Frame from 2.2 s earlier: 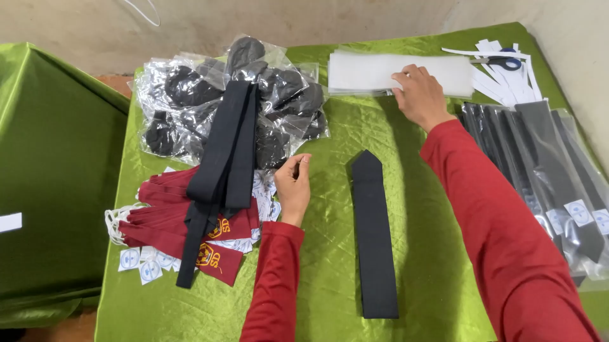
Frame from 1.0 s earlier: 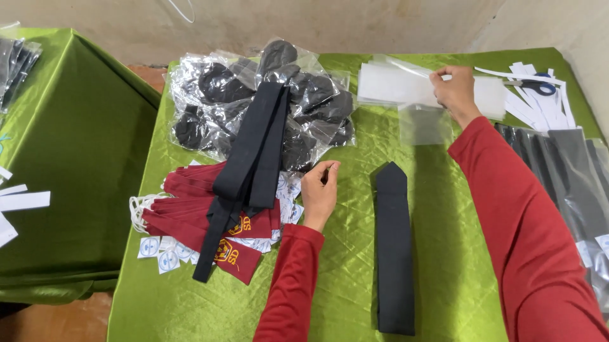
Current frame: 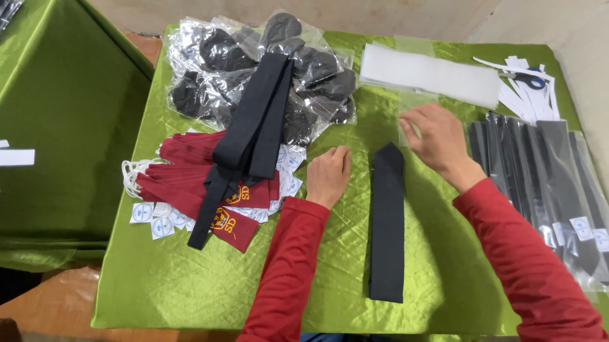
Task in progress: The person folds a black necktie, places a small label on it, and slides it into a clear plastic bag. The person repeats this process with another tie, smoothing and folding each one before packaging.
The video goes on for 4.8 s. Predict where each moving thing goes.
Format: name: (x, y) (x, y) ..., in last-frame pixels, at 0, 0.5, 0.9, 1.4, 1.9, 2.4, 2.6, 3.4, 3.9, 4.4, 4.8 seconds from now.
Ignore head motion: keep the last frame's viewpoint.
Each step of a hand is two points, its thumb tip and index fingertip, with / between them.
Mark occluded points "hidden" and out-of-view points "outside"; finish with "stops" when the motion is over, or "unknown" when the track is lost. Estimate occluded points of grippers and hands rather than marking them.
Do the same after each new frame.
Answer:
clear plastic bag: (417, 93) (417, 93) (417, 93) (417, 93) (417, 93) (417, 93) (417, 93) (417, 93) (412, 86) (395, 84) (397, 85)
small white label with blue logo: hidden hidden hidden (391, 160) (389, 172) stops
left hand: (348, 155)/(346, 156) (345, 169)/(346, 160) (346, 169)/(350, 156) (364, 161)/(367, 153) (367, 163)/(374, 154) (382, 188)/(386, 178) (379, 190)/(385, 178) (375, 190)/(384, 178) (371, 131)/(371, 122) (386, 130)/(380, 112) (376, 130)/(375, 124)
right hand: (403, 124)/(403, 120) (292, 167)/(310, 161) (297, 158)/(305, 161) (401, 157)/(402, 158) (394, 169)/(399, 169) (392, 180)/(390, 173) (395, 183)/(390, 172) (418, 146)/(423, 136) (414, 123)/(415, 123) (401, 127)/(402, 126) (404, 127)/(402, 125)

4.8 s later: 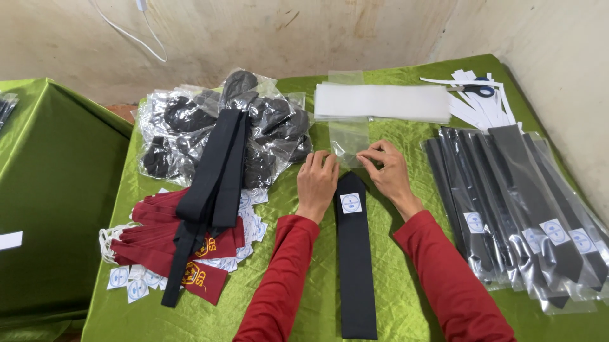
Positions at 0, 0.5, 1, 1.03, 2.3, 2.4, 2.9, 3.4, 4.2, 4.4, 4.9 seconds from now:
folded black necktie: (355, 254) (355, 254) (355, 254) (355, 254) (351, 255) (352, 255) (350, 252) (355, 249) (360, 241) (362, 241) (359, 245)
clear plastic bag: (347, 120) (345, 119) (346, 121) (345, 121) (346, 120) (347, 120) (347, 116) (348, 121) (350, 123) (357, 124) (370, 125)
left hand: (337, 164)/(334, 158) (337, 161)/(333, 165) (335, 162)/(332, 166) (335, 161)/(332, 165) (335, 159)/(333, 163) (334, 159)/(333, 162) (332, 160)/(332, 161) (337, 164)/(339, 164) (342, 172)/(345, 172) (341, 171)/(343, 171) (335, 182)/(320, 145)
right hand: (359, 157)/(357, 156) (359, 160)/(364, 155) (358, 188)/(366, 177) (357, 189)/(365, 179) (350, 196)/(351, 189) (352, 195)/(350, 188) (357, 184)/(368, 167) (355, 181)/(372, 170) (360, 175)/(364, 167) (359, 174)/(364, 168) (356, 175)/(362, 171)

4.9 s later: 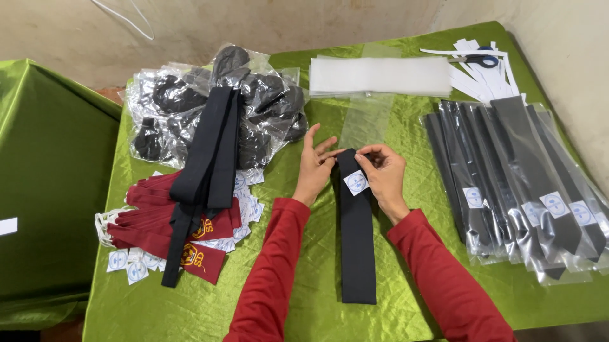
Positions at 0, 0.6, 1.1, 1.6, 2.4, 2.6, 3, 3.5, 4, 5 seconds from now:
folded black necktie: (357, 224) (360, 234) (359, 242) (357, 256) (355, 249) (355, 247) (353, 251) (355, 246) (356, 238) (353, 243)
clear plastic bag: (369, 102) (371, 102) (367, 110) (359, 114) (354, 116) (357, 115) (359, 115) (359, 114) (350, 115) (331, 128)
left hand: (333, 161)/(317, 124) (343, 153)/(346, 153) (332, 153)/(335, 149) (340, 162)/(336, 163) (334, 157)/(336, 154) (335, 154)/(338, 154) (336, 157)/(339, 153) (338, 161)/(342, 153) (340, 169)/(348, 151) (341, 171)/(317, 143)
right hand: (355, 154)/(360, 150) (358, 166)/(366, 154) (357, 172)/(362, 158) (351, 184)/(364, 173) (348, 179)/(375, 140) (349, 177)/(378, 138) (344, 182)/(370, 139) (352, 175)/(382, 135) (358, 168)/(369, 149) (352, 176)/(364, 150)

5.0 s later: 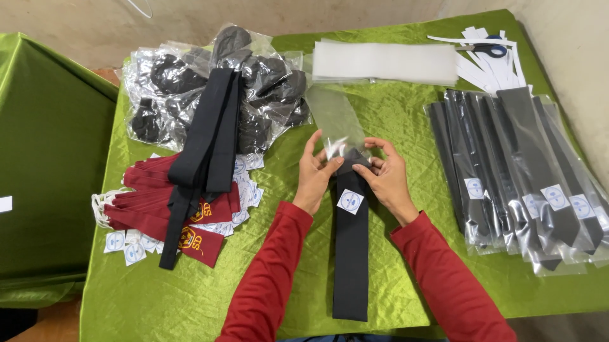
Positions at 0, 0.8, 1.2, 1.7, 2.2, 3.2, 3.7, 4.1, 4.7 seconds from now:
folded black necktie: (351, 233) (350, 228) (357, 230) (365, 224) (364, 222) (365, 221) (368, 221) (367, 221) (363, 225)
clear plastic bag: (333, 116) (335, 117) (334, 119) (337, 120) (336, 121) (337, 122) (339, 121) (338, 123) (345, 126)
small white label with blue logo: (350, 200) (350, 200) (350, 200) (350, 200) (350, 200) (348, 200) (357, 187) (356, 180) (358, 187)
left hand: (341, 160)/(319, 131) (345, 165)/(322, 128) (343, 161)/(329, 132) (336, 160)/(334, 137) (347, 164)/(343, 141) (340, 159)/(341, 141) (333, 153)/(337, 142) (331, 150)/(338, 144) (349, 166)/(347, 147)
right hand: (353, 166)/(366, 139) (359, 170)/(371, 141) (362, 188)/(378, 176) (364, 180)/(381, 183) (365, 176)/(377, 178) (359, 196)/(365, 197) (363, 187)/(370, 194) (363, 182)/(368, 190) (369, 210)/(378, 197)

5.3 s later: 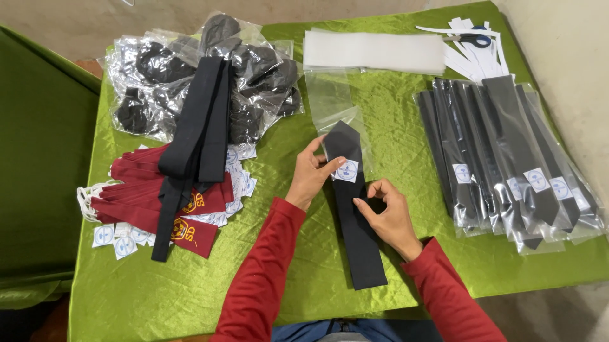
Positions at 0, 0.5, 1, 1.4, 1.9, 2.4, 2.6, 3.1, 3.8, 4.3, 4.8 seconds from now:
folded black necktie: (353, 205) (350, 192) (349, 178) (348, 161) (346, 144) (348, 130) (347, 130) (347, 128) (347, 131) (354, 136) (354, 148)
clear plastic bag: (335, 118) (334, 123) (340, 123) (342, 123) (342, 124) (346, 125) (346, 125) (346, 127) (345, 129) (352, 133) (351, 144)
small white label with blue logo: (346, 170) (355, 103) stops
left hand: (345, 159)/(333, 132) (343, 166)/(332, 140) (342, 168)/(331, 145) (344, 170)/(331, 146) (347, 172)/(332, 146) (347, 178)/(335, 150) (346, 179)/(335, 151) (349, 180)/(338, 153) (347, 189)/(338, 165) (346, 179)/(331, 162) (347, 218)/(347, 196)
right hand: (353, 200)/(369, 197) (352, 207)/(369, 204) (351, 212)/(368, 207) (351, 211)/(371, 204) (349, 213)/(371, 205) (358, 194)/(376, 197) (357, 195)/(373, 194) (362, 194)/(369, 186) (362, 194)/(365, 196) (363, 197)/(364, 200) (349, 215)/(349, 205)

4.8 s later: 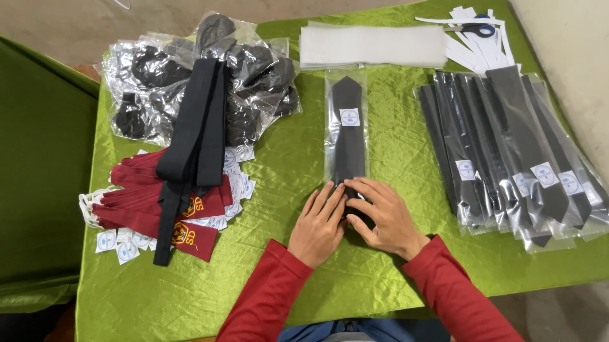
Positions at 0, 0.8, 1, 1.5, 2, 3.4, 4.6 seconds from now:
folded black necktie: (350, 147) (348, 147) (348, 147) (348, 147) (348, 147) (348, 147) (340, 159)
clear plastic bag: (347, 143) (346, 142) (346, 142) (346, 142) (346, 142) (346, 142) (337, 157)
left hand: (347, 218)/(346, 196) (346, 214)/(347, 203) (346, 215)/(348, 202) (346, 214)/(348, 203) (342, 214)/(349, 207) (349, 216)/(350, 211) (359, 213)/(331, 182)
right hand: (348, 215)/(347, 205) (337, 132)/(333, 110) (334, 119)/(334, 98) (345, 114)/(346, 86) (357, 202)/(359, 184) (350, 200)/(342, 181) (368, 200)/(367, 189)

